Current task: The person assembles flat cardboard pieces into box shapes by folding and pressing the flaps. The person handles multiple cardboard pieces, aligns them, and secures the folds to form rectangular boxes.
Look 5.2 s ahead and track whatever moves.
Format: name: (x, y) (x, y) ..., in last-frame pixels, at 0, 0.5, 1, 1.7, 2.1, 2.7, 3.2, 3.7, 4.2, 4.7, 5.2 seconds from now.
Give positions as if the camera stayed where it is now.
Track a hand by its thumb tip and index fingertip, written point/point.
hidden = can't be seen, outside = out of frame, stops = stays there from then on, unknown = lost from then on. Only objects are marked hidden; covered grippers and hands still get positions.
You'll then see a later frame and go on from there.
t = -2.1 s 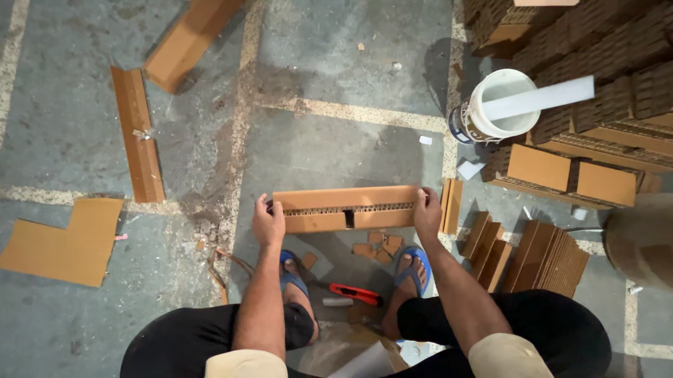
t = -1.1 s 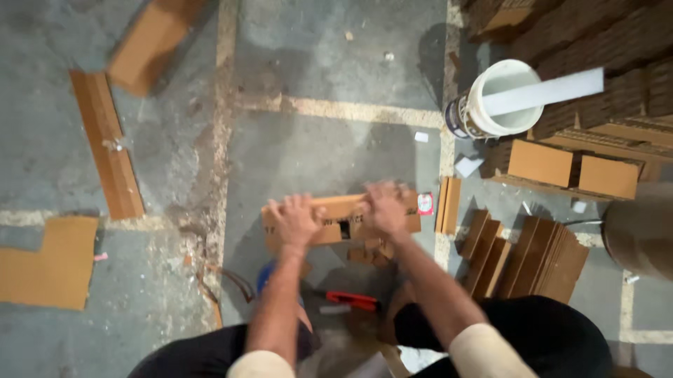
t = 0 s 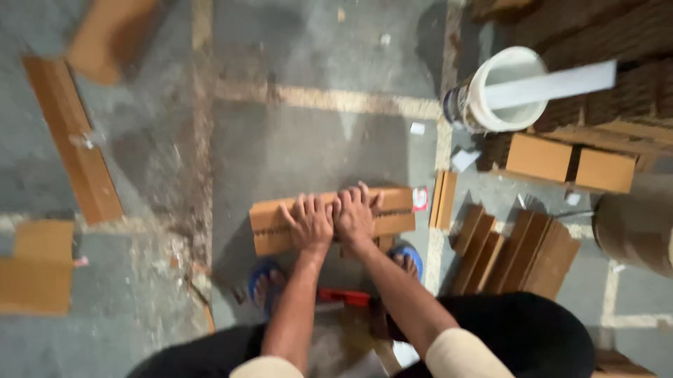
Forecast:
long honeycomb cardboard block: (333, 220) (334, 230) (338, 223) (336, 227) (336, 233) (337, 224) (335, 220) (336, 217) (336, 237) (339, 224) (337, 223)
left hand: (330, 207)/(317, 199) (331, 217)/(319, 212) (312, 219)/(294, 203) (327, 218)/(315, 203) (332, 225)/(322, 212) (281, 226)/(271, 214) (337, 215)/(329, 199) (317, 210)/(304, 192) (280, 236)/(266, 221) (338, 215)/(330, 202) (304, 220)/(286, 201)
right hand: (335, 204)/(341, 197) (335, 214)/(342, 203) (364, 214)/(373, 192) (333, 215)/(342, 196) (333, 224)/(341, 206) (382, 212)/(393, 192) (338, 209)/(344, 193) (348, 208)/(352, 186) (379, 220)/(391, 198) (344, 209)/(348, 196) (377, 211)/(389, 188)

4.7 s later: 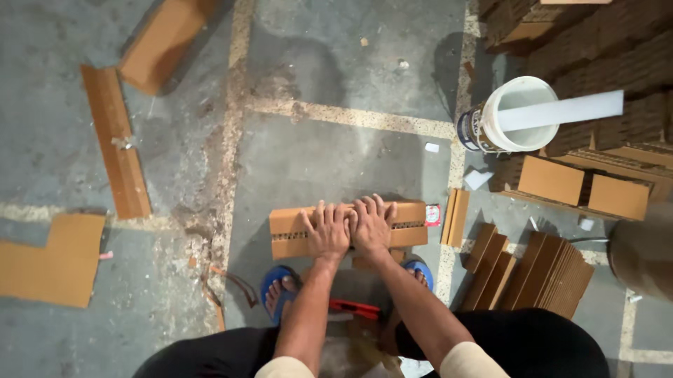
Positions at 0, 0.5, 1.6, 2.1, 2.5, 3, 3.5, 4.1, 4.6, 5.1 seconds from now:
left hand: (347, 221)/(340, 208) (315, 223)/(299, 205) (342, 214)/(330, 199) (301, 229)/(288, 214) (310, 215)/(293, 206) (344, 214)/(332, 202) (237, 226)/(238, 227) (275, 236)/(256, 232) (336, 236)/(343, 211) (335, 238)/(340, 210)
right hand: (353, 215)/(358, 203) (385, 218)/(397, 196) (345, 216)/(351, 199) (390, 223)/(401, 204) (374, 211)/(389, 197) (349, 214)/(356, 200) (438, 211)/(426, 211) (423, 219)/(428, 216) (350, 201)/(359, 185) (375, 198)/(383, 193)

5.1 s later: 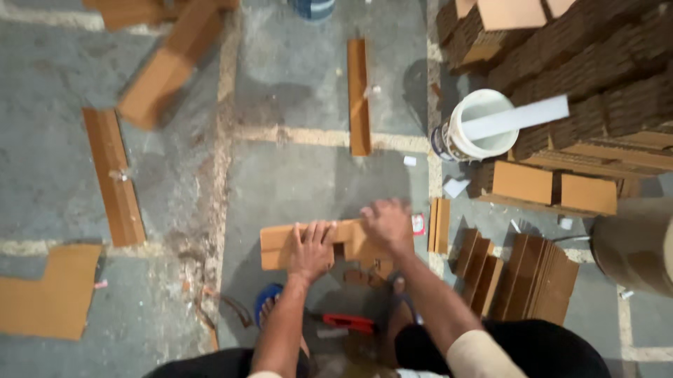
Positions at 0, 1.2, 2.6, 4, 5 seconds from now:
long honeycomb cardboard block: (336, 243) (339, 236) (344, 273) stops
notched cardboard angle strip: (359, 97) (357, 80) (310, 249) (372, 333) (337, 322)
left hand: (328, 251)/(332, 224) (342, 232)/(321, 205) (358, 294)/(353, 280) (385, 320)/(384, 276) (313, 284)/(313, 270)
right hand: (364, 211)/(373, 206) (347, 144)/(386, 121) (358, 316)/(348, 282) (366, 317)/(371, 280) (356, 327)/(356, 268)

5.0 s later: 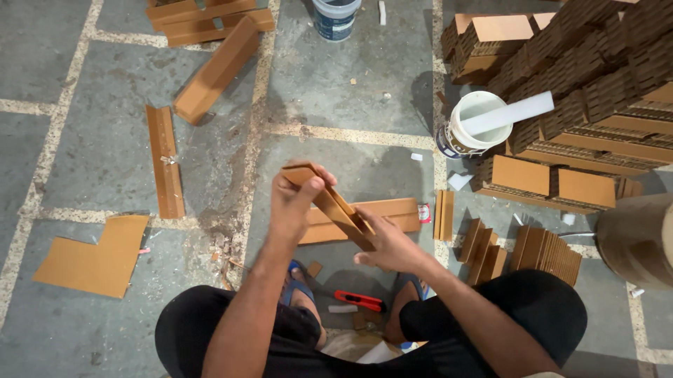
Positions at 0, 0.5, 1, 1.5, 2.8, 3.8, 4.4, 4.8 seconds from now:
long honeycomb cardboard block: (355, 220) (355, 220) (355, 220) (355, 220) (355, 220) (355, 220) (347, 205) (355, 196)
notched cardboard angle strip: (339, 208) (348, 186) (319, 158) (319, 142) (312, 162) (353, 232) (351, 231) (354, 227)
left hand: (322, 180)/(323, 173) (370, 219)/(370, 201) (351, 199)/(349, 194) (364, 207)/(364, 204) (353, 199)/(351, 193) (352, 258)/(344, 245) (326, 248)/(327, 204) (329, 245)/(333, 203)
right hand: (358, 257)/(358, 207) (366, 232)/(366, 215) (365, 243)/(363, 220) (364, 231)/(366, 221) (360, 240)/(372, 197) (400, 241)/(395, 220) (387, 238)/(384, 208) (371, 237)/(371, 197)

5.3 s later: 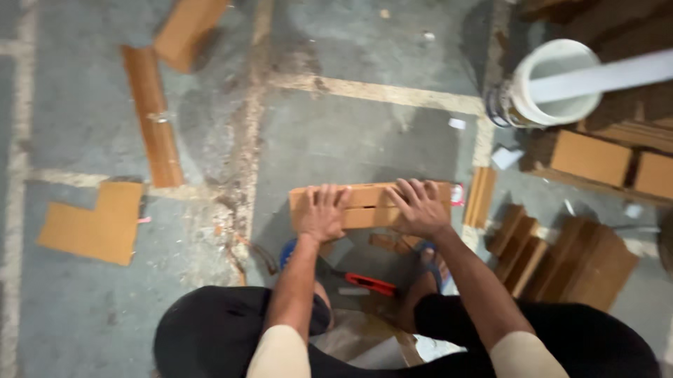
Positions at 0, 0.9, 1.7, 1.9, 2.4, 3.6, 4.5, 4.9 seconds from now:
long honeycomb cardboard block: (369, 201) (382, 209) (360, 212) (359, 209) (365, 199) (359, 202) (374, 196) (371, 205)
left hand: (344, 233)/(346, 189) (315, 221)/(290, 215) (326, 210)/(294, 191) (359, 239)/(352, 187) (350, 228)/(357, 181) (352, 231)/(353, 183) (386, 228)/(391, 178) (386, 230)/(395, 183)
right hand: (392, 228)/(389, 189) (424, 220)/(451, 202) (395, 233)/(436, 202) (384, 239)/(396, 188) (390, 231)/(394, 184) (387, 231)/(397, 187) (399, 227)/(413, 182) (397, 230)/(411, 185)

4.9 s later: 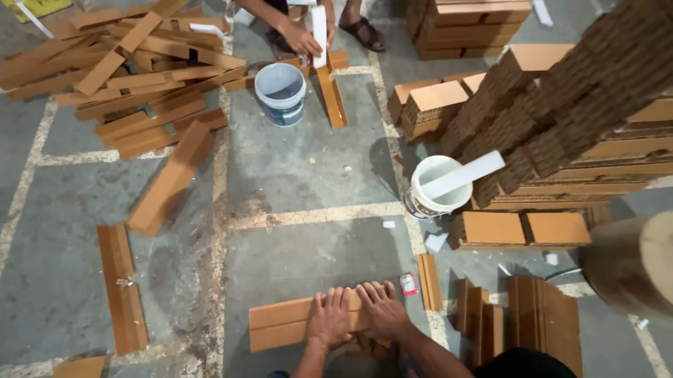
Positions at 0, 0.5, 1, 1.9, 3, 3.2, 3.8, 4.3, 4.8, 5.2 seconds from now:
left hand: (351, 338)/(346, 288) (349, 311)/(346, 288) (349, 311)/(348, 286) (274, 332)/(276, 302) (347, 324)/(347, 287) (345, 333)/(345, 287) (280, 330)/(279, 298) (346, 334)/(341, 285) (346, 330)/(344, 282) (272, 324)/(275, 297)

